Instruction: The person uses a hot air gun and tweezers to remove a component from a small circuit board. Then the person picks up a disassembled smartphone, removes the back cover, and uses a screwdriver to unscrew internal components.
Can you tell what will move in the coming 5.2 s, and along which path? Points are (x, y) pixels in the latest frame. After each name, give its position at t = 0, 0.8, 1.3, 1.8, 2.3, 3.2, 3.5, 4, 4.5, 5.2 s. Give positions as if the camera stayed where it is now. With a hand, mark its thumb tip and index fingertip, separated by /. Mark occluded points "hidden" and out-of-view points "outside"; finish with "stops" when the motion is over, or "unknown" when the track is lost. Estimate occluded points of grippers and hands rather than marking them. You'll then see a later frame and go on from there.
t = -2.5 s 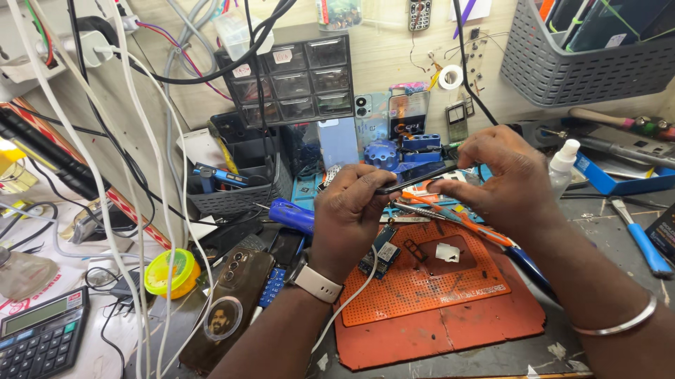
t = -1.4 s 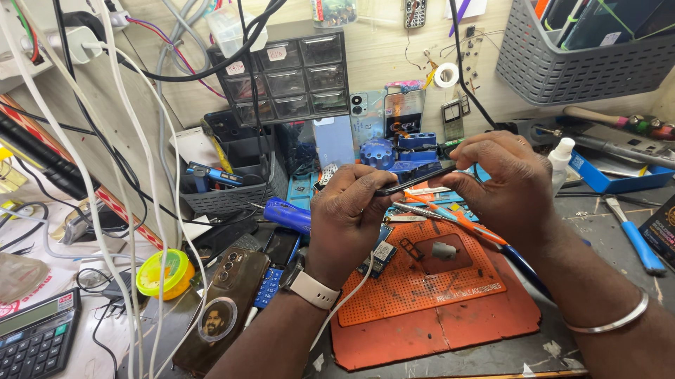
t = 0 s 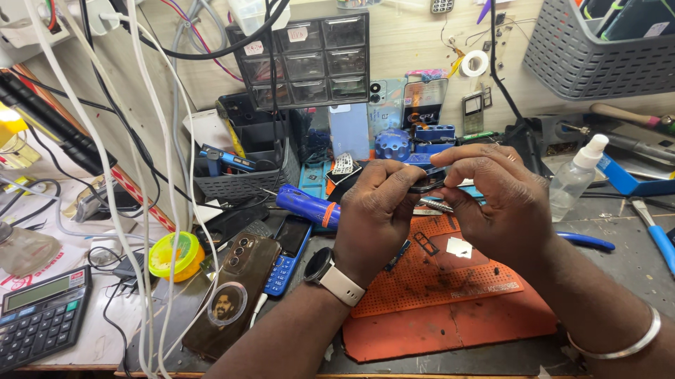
smartphone body with white battery: (427, 182) (428, 187) (403, 175) (408, 171) (384, 178) (364, 162) (379, 174) (392, 223) (407, 278) (414, 279)
black phone back cover: (428, 178) (436, 183) (418, 174) (407, 168) (453, 158) (458, 278) (457, 292) stops
silver precision screwdriver: (440, 206) (440, 206) (440, 206) (440, 206) (440, 206) (440, 206) (434, 206) (463, 184) (467, 197) (447, 228)
left hand: (423, 189)/(421, 170) (427, 193)/(428, 170) (384, 149)/(384, 141) (416, 182)/(393, 133) (367, 154)/(403, 160) (320, 136)/(379, 131) (346, 146)/(399, 141) (398, 206)/(407, 196) (427, 283)/(420, 234) (430, 292)/(408, 250)
right hand: (442, 191)/(454, 183) (416, 202)/(446, 193) (420, 225)/(423, 153) (431, 198)/(412, 162) (464, 165)/(430, 175) (448, 235)/(452, 226) (437, 216)/(441, 205) (456, 183)/(465, 182) (463, 214)/(469, 147) (450, 240)/(441, 188)

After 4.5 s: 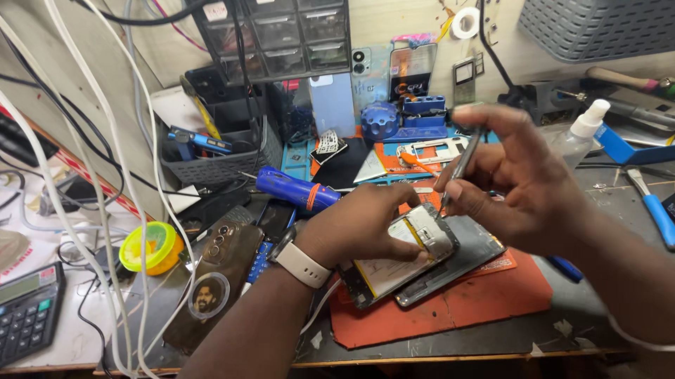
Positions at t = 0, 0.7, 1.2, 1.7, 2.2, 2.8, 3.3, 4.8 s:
silver precision screwdriver: (462, 167) (441, 200) (438, 204) (437, 213) (441, 206) (437, 203) (436, 204) (436, 187)
left hand: (419, 260)/(412, 210) (422, 270)/(400, 227) (422, 271)/(400, 226) (421, 267)/(400, 224) (422, 264)/(399, 222) (418, 263)/(399, 225) (415, 256)/(398, 224) (402, 221)/(399, 212)
right hand: (457, 187)/(463, 112) (443, 215)/(433, 159) (441, 219)/(425, 167) (440, 223)/(423, 181) (441, 212)/(421, 167) (436, 219)/(416, 164) (437, 222)/(419, 159) (435, 199)/(431, 145)

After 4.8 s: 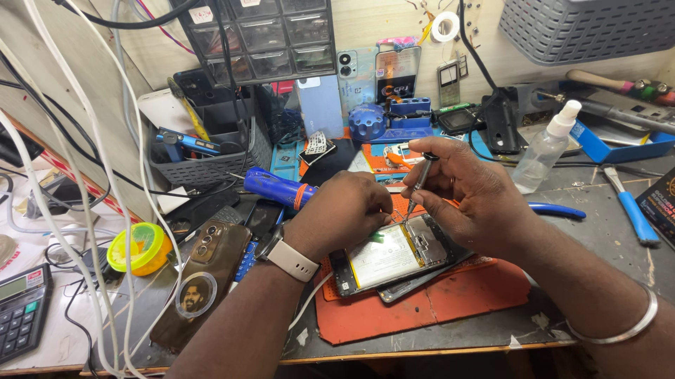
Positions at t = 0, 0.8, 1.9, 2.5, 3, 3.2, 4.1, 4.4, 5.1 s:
silver precision screwdriver: (419, 187) (418, 187) (414, 191) (413, 189) (414, 190) (412, 192) (422, 183) (430, 174) (443, 175)
left hand: (388, 223)/(385, 213) (387, 223)/(383, 215) (396, 235)/(382, 219) (397, 236)/(384, 219) (398, 237)/(385, 218) (397, 237)/(388, 217) (396, 222)/(392, 212) (403, 228)/(398, 217) (388, 220)/(385, 211)
right hand: (418, 200)/(413, 147) (416, 202)/(405, 150) (413, 201)/(399, 154) (412, 203)/(402, 146) (413, 208)/(404, 143) (410, 210)/(403, 143) (418, 196)/(415, 140) (427, 186)/(429, 129) (438, 183)/(436, 137)

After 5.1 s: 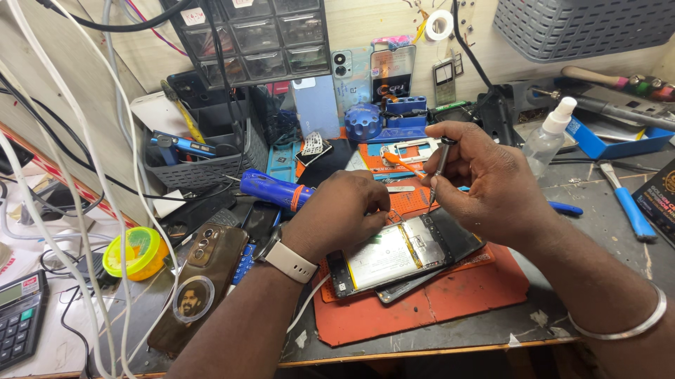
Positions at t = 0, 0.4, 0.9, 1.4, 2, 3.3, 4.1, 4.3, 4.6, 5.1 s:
silver precision screwdriver: (438, 174) (434, 181) (435, 186) (434, 182) (432, 174) (438, 169) (438, 175) (440, 173) (437, 167) (444, 186)
left hand: (383, 220)/(381, 211) (383, 219)/(382, 211) (381, 218)/(380, 211) (392, 219)/(387, 213) (407, 231)/(394, 219) (409, 230)/(398, 213) (403, 220)/(395, 211) (404, 221)/(396, 212) (412, 222)/(402, 211) (386, 214)/(384, 208)
right hand: (432, 182)/(430, 136) (435, 188)/(419, 147) (435, 186)/(415, 154) (433, 188)/(413, 138) (432, 194)/(415, 135) (432, 189)/(427, 119) (432, 190)/(423, 137) (432, 188)/(425, 134) (429, 183)/(431, 125) (442, 197)/(430, 152)

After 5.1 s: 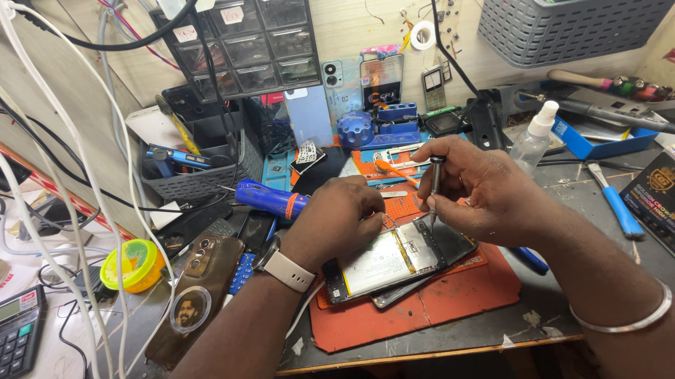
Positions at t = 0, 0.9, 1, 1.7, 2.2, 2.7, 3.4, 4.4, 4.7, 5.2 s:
silver precision screwdriver: (435, 192) (430, 198) (431, 200) (430, 195) (431, 179) (431, 192) (462, 218) (455, 235) (459, 230) (455, 226)
left hand: (379, 220)/(377, 215) (377, 221)/(376, 216) (376, 221)/(375, 215) (377, 217)/(377, 211) (396, 232)/(392, 218) (400, 247)/(394, 225) stops
right hand: (433, 203)/(420, 158) (431, 210)/(409, 173) (430, 210)/(408, 171) (428, 214)/(403, 156) (433, 196)/(419, 141) (434, 204)/(417, 146) (462, 229)/(462, 171) (460, 241)/(449, 196) (459, 237)/(453, 186) (455, 242)/(449, 181)

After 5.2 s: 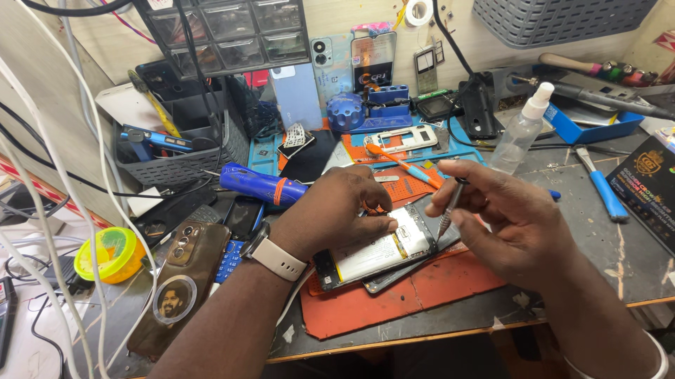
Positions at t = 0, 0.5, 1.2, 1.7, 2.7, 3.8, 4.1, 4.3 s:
silver precision screwdriver: (449, 208) (449, 210) (452, 204) (460, 188) (427, 223) (417, 222) (421, 217) (453, 182)
left hand: (395, 230)/(387, 211) (395, 231)/(386, 212) (395, 230)/(387, 209) (397, 210)/(388, 195) (394, 212)/(383, 198) (388, 214)/(381, 208) (388, 213)/(382, 206) (393, 222)/(391, 209)
right hand: (449, 224)/(444, 163) (450, 222)/(445, 162) (450, 220)/(454, 151) (451, 206)/(469, 142) (427, 240)/(421, 184) (417, 237)/(405, 177) (420, 234)/(415, 171) (450, 201)/(465, 141)

